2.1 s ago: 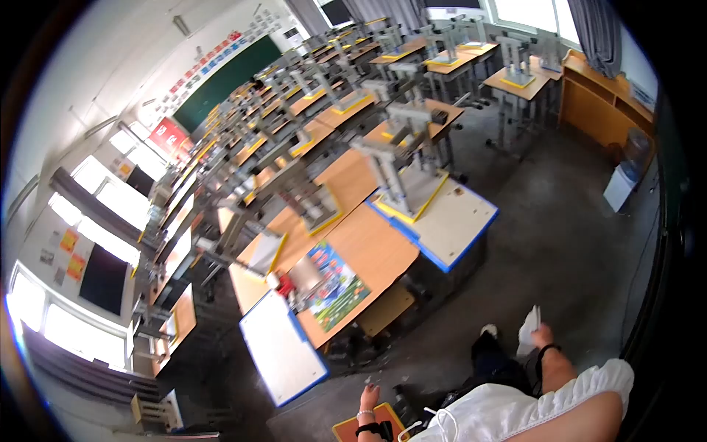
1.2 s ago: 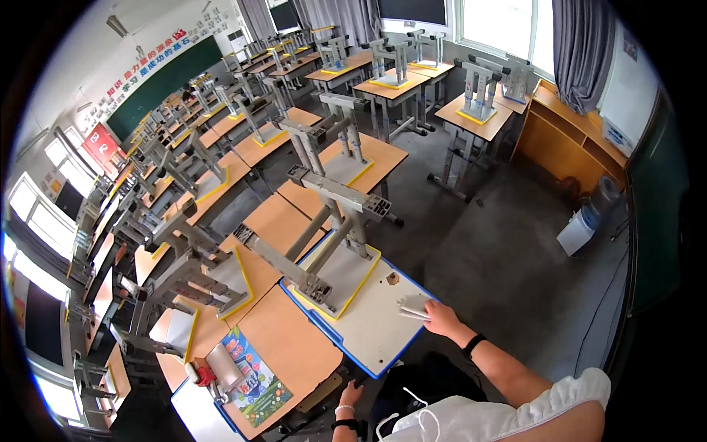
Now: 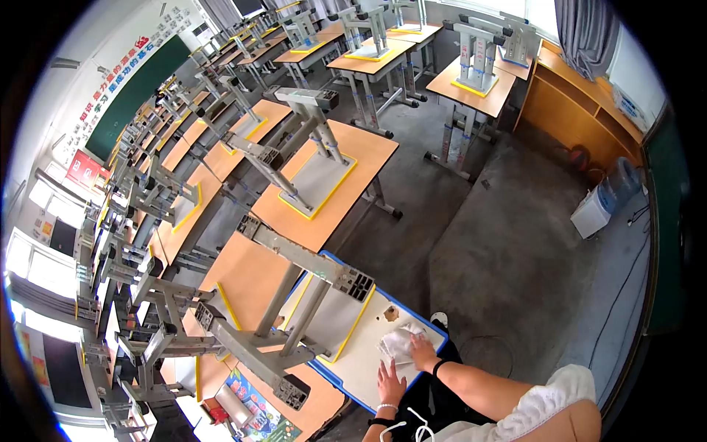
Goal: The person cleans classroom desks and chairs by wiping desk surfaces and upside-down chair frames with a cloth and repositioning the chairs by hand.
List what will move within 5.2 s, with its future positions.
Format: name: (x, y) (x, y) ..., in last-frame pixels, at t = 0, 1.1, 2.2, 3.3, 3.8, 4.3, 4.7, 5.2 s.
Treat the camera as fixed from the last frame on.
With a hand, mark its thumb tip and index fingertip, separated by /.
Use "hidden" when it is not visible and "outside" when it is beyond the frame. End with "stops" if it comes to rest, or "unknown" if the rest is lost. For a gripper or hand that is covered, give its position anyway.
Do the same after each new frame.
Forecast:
white cleaning cloth: (401, 343) (415, 372) (437, 360) (359, 295) (367, 302) (450, 372) (408, 398) (421, 399)
yellow-edged stool with worn grey legs: (300, 309) (300, 309) (307, 295) (309, 305) (342, 329) (344, 330) (348, 330) (350, 356)
left hand: (404, 378)/(391, 360) (348, 375)/(337, 368) (257, 334)/(254, 327) (289, 357)/(298, 352) (390, 391)/(369, 382) (351, 399)/(322, 379) (370, 391)/(366, 381) (383, 410)/(378, 401)
right hand: (417, 360)/(412, 347) (426, 374)/(427, 367) (453, 361)/(458, 355) (339, 276)/(339, 258) (346, 288)/(340, 273) (418, 365)/(416, 348) (388, 388)/(398, 373) (408, 392)/(406, 378)

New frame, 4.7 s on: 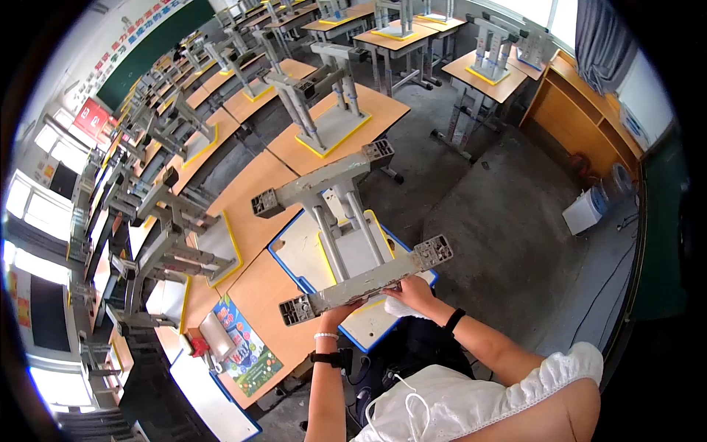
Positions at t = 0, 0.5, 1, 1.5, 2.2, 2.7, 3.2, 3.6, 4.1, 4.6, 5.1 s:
white cleaning cloth: (402, 308) (415, 309) (412, 289) (411, 287) (396, 282) (399, 281) (445, 281) (413, 283) (341, 320) (430, 301) (495, 259)
yellow-edged stool with worn grey legs: (351, 238) (350, 266) (343, 254) (343, 256) (332, 246) (333, 246) (337, 251) stops
left hand: (365, 302)/(361, 294) (374, 329)/(370, 319) (368, 305)/(365, 290) (366, 309)/(363, 305) (359, 296)/(360, 282) (361, 300)/(355, 288) (371, 340)/(357, 336) (391, 337)/(382, 317) (370, 352)/(358, 335) (428, 334)/(429, 317) (488, 270)/(485, 266)
right hand: (385, 293)/(394, 282) (404, 300)/(401, 287) (396, 277)/(393, 268) (398, 275)/(394, 267) (386, 269)/(387, 259) (387, 269)/(398, 262) (433, 268)/(441, 259) (405, 302)/(404, 296) (364, 337)/(359, 337) (437, 318)/(430, 313) (506, 259)/(502, 255)

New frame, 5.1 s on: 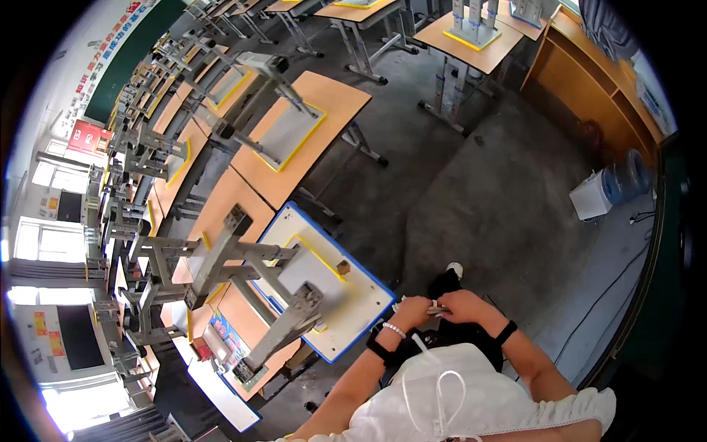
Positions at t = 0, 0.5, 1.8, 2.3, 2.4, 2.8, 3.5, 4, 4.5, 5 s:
white cleaning cloth: (436, 309) (439, 228) (285, 222) (273, 232) (285, 222) (335, 244) (394, 82) (398, 28) (378, 29) (413, 8)
left hand: (429, 318)/(427, 312) (428, 236)/(423, 234) (316, 213)/(300, 216) (298, 222)/(286, 228) (321, 223)/(308, 226) (358, 246)/(355, 247) (388, 91)/(387, 97) (395, 31)/(396, 32) (368, 31)/(370, 32) (411, 4)/(417, 5)
right hand: (445, 315)/(443, 308) (456, 226)/(444, 219) (299, 204)/(291, 215) (284, 219)/(277, 227) (302, 213)/(296, 222) (351, 244)/(354, 246) (401, 80)/(398, 77) (404, 22)/(401, 19) (461, 47)/(465, 52) (470, 26)/(478, 29)

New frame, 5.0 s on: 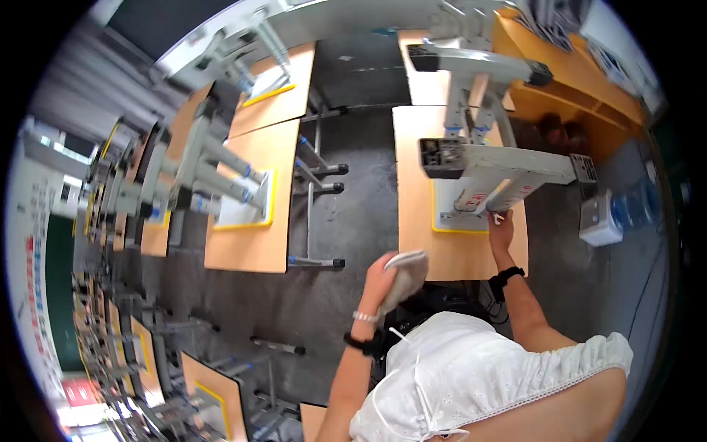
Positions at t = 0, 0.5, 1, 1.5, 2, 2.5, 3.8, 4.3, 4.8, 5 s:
white cleaning cloth: (405, 276) (466, 234) (391, 232) (375, 177) (360, 131) (393, 110) (452, 84) (469, 87) (468, 92) (434, 95)
left hand: (395, 268)/(400, 253) (463, 215)/(459, 195) (385, 222)/(393, 222) (347, 212)/(348, 213) (355, 133)/(356, 136) (387, 107)/(390, 109) (429, 78)/(447, 79) (429, 65)/(444, 65) (438, 81)/(455, 79) (416, 89)/(436, 91)
right hand: (488, 212)/(501, 211) (492, 218)/(502, 211) (468, 234)/(473, 239) (328, 189)/(325, 168) (364, 134)/(362, 124) (393, 113)/(395, 111) (436, 86)/(452, 85) (459, 86)/(479, 92) (453, 93)/(473, 94) (414, 92)/(434, 93)

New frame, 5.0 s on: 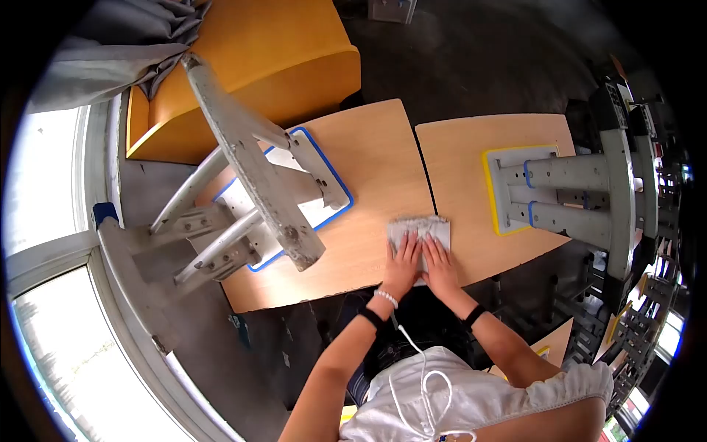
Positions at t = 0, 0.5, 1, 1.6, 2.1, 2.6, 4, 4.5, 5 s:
white cleaning cloth: (420, 241) (323, 278) (408, 243) (244, 292) (219, 258) (221, 257) (244, 326) (250, 322) (251, 332)
blue-edged stool with grey legs: (237, 204) (237, 204) (237, 204) (237, 204) (237, 204) (237, 204) (247, 273) (251, 271) (259, 284)
left hand: (415, 272)/(418, 240) (323, 298)/(308, 281) (407, 267)/(414, 243) (256, 305)/(242, 289) (227, 252)/(211, 241) (234, 257)/(217, 244) (239, 320)/(227, 286) (241, 311)/(232, 282) (246, 319)/(251, 321)
right hand: (421, 273)/(423, 242) (331, 296)/(314, 276) (410, 275)/(413, 244) (266, 301)/(251, 288) (252, 301)/(247, 294) (339, 207)/(348, 184) (346, 266)/(359, 254) (352, 267)/(361, 252) (405, 260)/(404, 259)

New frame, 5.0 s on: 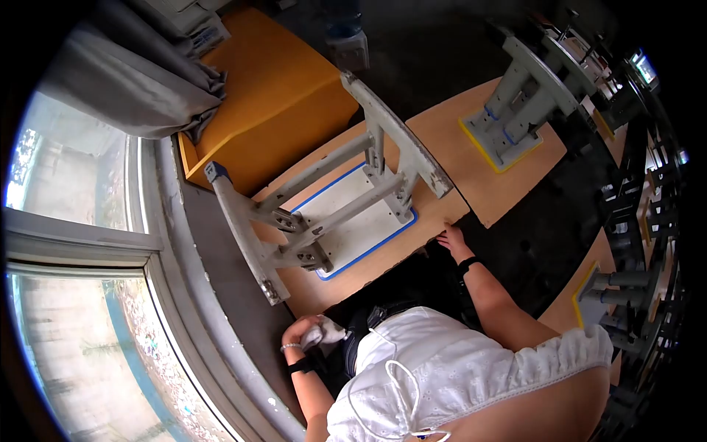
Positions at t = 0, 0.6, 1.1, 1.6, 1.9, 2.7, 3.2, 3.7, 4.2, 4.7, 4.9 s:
white cleaning cloth: (324, 333) (330, 322) (331, 318) (336, 321) (336, 321) (339, 343) (351, 304) (350, 307) (378, 320) (478, 267) (531, 237)
blue-edged stool with grey legs: (334, 204) (334, 204) (334, 204) (334, 204) (334, 204) (334, 204) (352, 229) (346, 224) (345, 235) (365, 219) (365, 219)
left hand: (317, 319)/(322, 321) (308, 312)/(323, 306) (306, 311)/(318, 303) (311, 311)/(328, 305) (313, 312)/(329, 307) (317, 322)/(317, 326) (323, 284)/(320, 291) (325, 284)/(320, 287) (388, 292)/(377, 284) (482, 272)/(480, 257) (531, 239)/(534, 230)
right hand: (442, 220)/(441, 227) (444, 220)/(442, 221) (441, 218)/(441, 221) (446, 219)/(445, 227) (448, 219)/(446, 229) (452, 243)/(455, 241) (429, 230)/(420, 213) (427, 236)/(421, 219) (415, 225)/(414, 208) (540, 209)/(535, 207) (574, 203)/(570, 200)

